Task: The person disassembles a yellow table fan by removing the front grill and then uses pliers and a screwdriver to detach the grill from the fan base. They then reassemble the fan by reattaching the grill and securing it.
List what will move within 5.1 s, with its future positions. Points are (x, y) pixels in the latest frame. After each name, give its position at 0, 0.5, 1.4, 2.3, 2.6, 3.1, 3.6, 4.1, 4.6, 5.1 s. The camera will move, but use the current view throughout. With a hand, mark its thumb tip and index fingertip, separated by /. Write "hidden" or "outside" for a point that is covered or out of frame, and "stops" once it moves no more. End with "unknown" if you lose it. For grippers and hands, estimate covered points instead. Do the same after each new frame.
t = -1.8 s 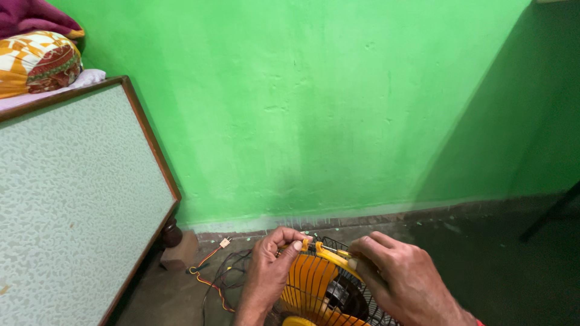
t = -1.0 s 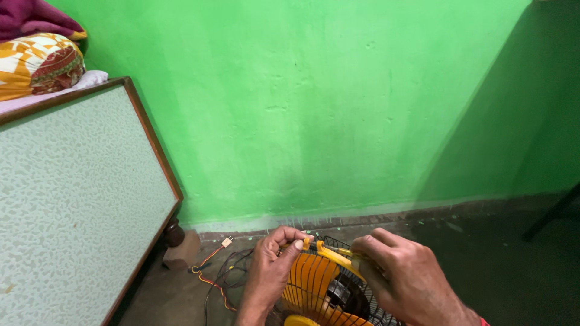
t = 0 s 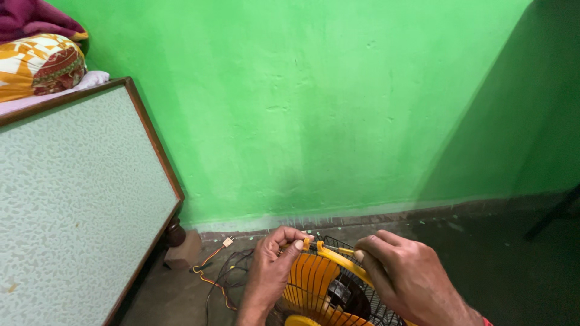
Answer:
yellow and black table fan: (324, 292) (324, 293) (324, 294) (326, 290) (325, 288) (323, 284) (322, 284) (323, 284) (330, 303) (331, 303)
small yellow screwdriver: (345, 251) (345, 251) (345, 251) (356, 252) (357, 245) (332, 230) (330, 227) (328, 226) (350, 227) (401, 265)
left hand: (303, 242)/(308, 241) (301, 242)/(306, 242) (302, 242)/(306, 241) (302, 246)/(307, 238) (303, 243)/(310, 236) (306, 238)/(310, 235) (308, 239)/(310, 235) (307, 238)/(310, 234) (308, 237)/(306, 229) (311, 263)/(275, 235)
right hand: (359, 260)/(356, 248) (360, 265)/(358, 248) (360, 265)/(355, 245) (353, 267)/(358, 256) (350, 262)/(357, 254) (325, 246)/(334, 233) (321, 244)/(329, 235) (324, 245)/(329, 234) (347, 241)/(352, 234) (393, 273)/(386, 268)

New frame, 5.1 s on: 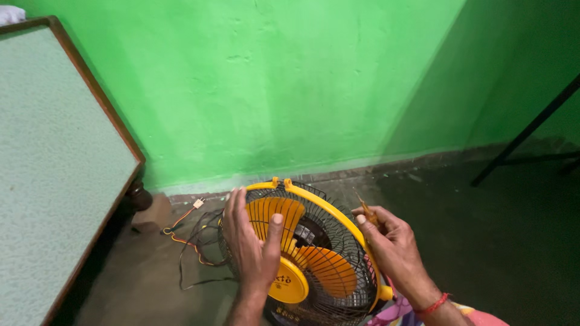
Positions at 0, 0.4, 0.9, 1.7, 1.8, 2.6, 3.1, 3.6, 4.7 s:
yellow and black table fan: (301, 254) (300, 253) (297, 244) (297, 244) (297, 244) (297, 244) (299, 248) (286, 255) (311, 245)
small yellow screwdriver: (367, 211) (380, 212) (404, 203) (388, 238) (386, 237) hidden hidden hidden hidden
left hand: (278, 215)/(240, 190) (283, 250)/(237, 236) (428, 254)/(424, 218) (435, 246)/(394, 236) (432, 246)/(392, 238) (440, 240)/(404, 214) (275, 244)/(239, 242) (249, 251)/(234, 256) (318, 231)/(300, 213)
right hand: (359, 219)/(353, 216) (370, 220)/(364, 219) (410, 213)/(399, 218) (416, 255)/(391, 247) (422, 254)/(391, 244) (425, 233)/(395, 218) (341, 203)/(331, 189) (318, 259)/(315, 219) (357, 206)/(345, 201)

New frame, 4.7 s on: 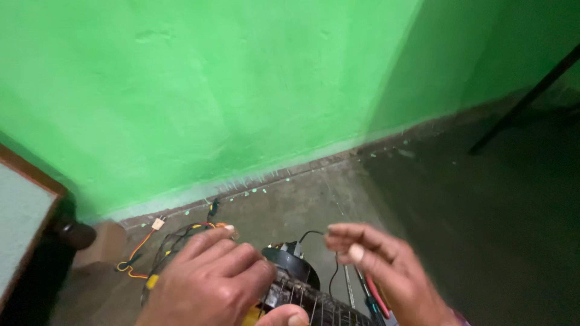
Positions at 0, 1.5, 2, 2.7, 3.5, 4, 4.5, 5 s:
yellow and black table fan: (290, 299) (244, 285) (241, 284) (239, 291) (248, 295) (255, 296) (270, 301) (268, 314)
black plastic motor cover: hidden (330, 303) (302, 249) (294, 247) (290, 254) stops
left hand: (292, 314)/(263, 276) (270, 248)/(285, 227) (271, 247)/(280, 213) (274, 251)/(277, 218) (274, 243)/(267, 253) (276, 232)/(260, 254) (243, 291)/(228, 243) outside/(194, 287)
right hand: (350, 251)/(332, 233) (294, 259)/(281, 272) (311, 225)/(298, 235) (305, 222)/(294, 227) (304, 243)/(290, 241) (301, 259)/(287, 246) (301, 262)/(289, 246) (298, 263)/(291, 241)

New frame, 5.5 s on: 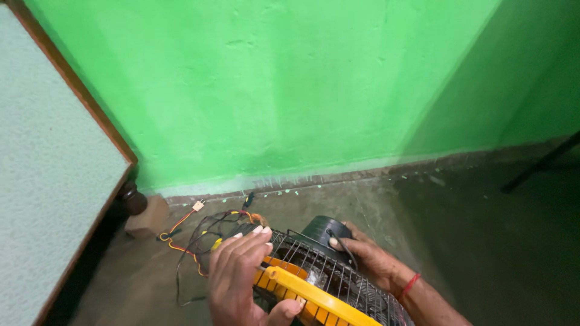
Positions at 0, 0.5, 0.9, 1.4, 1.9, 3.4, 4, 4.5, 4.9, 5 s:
yellow and black table fan: (308, 290) (305, 301) (308, 309) (313, 315) (314, 310) outside outside outside (311, 319) (311, 313)
black plastic motor cover: (326, 236) (324, 239) (325, 244) (328, 247) (328, 247) (324, 249) (332, 259) stops
left hand: (301, 297)/(266, 245) (294, 306)/(264, 251) (293, 307)/(263, 251) (294, 306)/(264, 252) (295, 302)/(264, 251) (297, 307)/(266, 249) (293, 301)/(260, 245) (278, 303)/(253, 233) (267, 280)/(254, 234) (265, 276)/(253, 235)
right hand: (335, 241)/(328, 229) (330, 239)/(328, 231) (338, 242)/(327, 232) (343, 237)/(327, 231) (333, 218)/(321, 236) (338, 221)/(330, 225) (354, 221)/(356, 220) (390, 277)/(379, 257) outside/(404, 287) outside/(410, 287)

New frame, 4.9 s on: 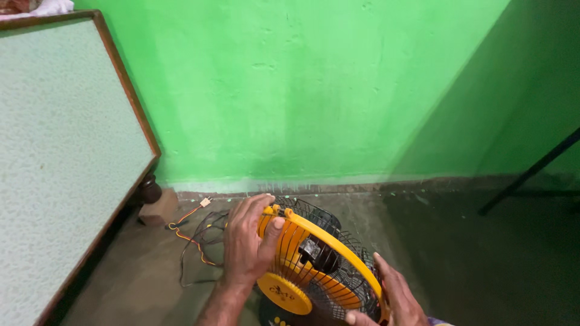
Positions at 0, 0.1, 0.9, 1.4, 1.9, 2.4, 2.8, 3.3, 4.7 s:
yellow and black table fan: (306, 264) (306, 263) (302, 255) (302, 244) (304, 236) (303, 225) stops
left hand: (281, 218)/(271, 197) (280, 217)/(270, 198) (281, 224)/(256, 196) (247, 279)/(221, 213) (250, 273)/(224, 220) (250, 259)/(226, 208) (251, 255)/(227, 204) (248, 262)/(225, 208) (243, 268)/(221, 218)
right hand: (352, 308)/(379, 257) (353, 314)/(384, 261) (360, 295)/(369, 237) (364, 270)/(359, 221) (364, 257)/(356, 209) (360, 244)/(352, 198) (360, 240)/(354, 196) (362, 242)/(358, 195) (368, 248)/(365, 207)

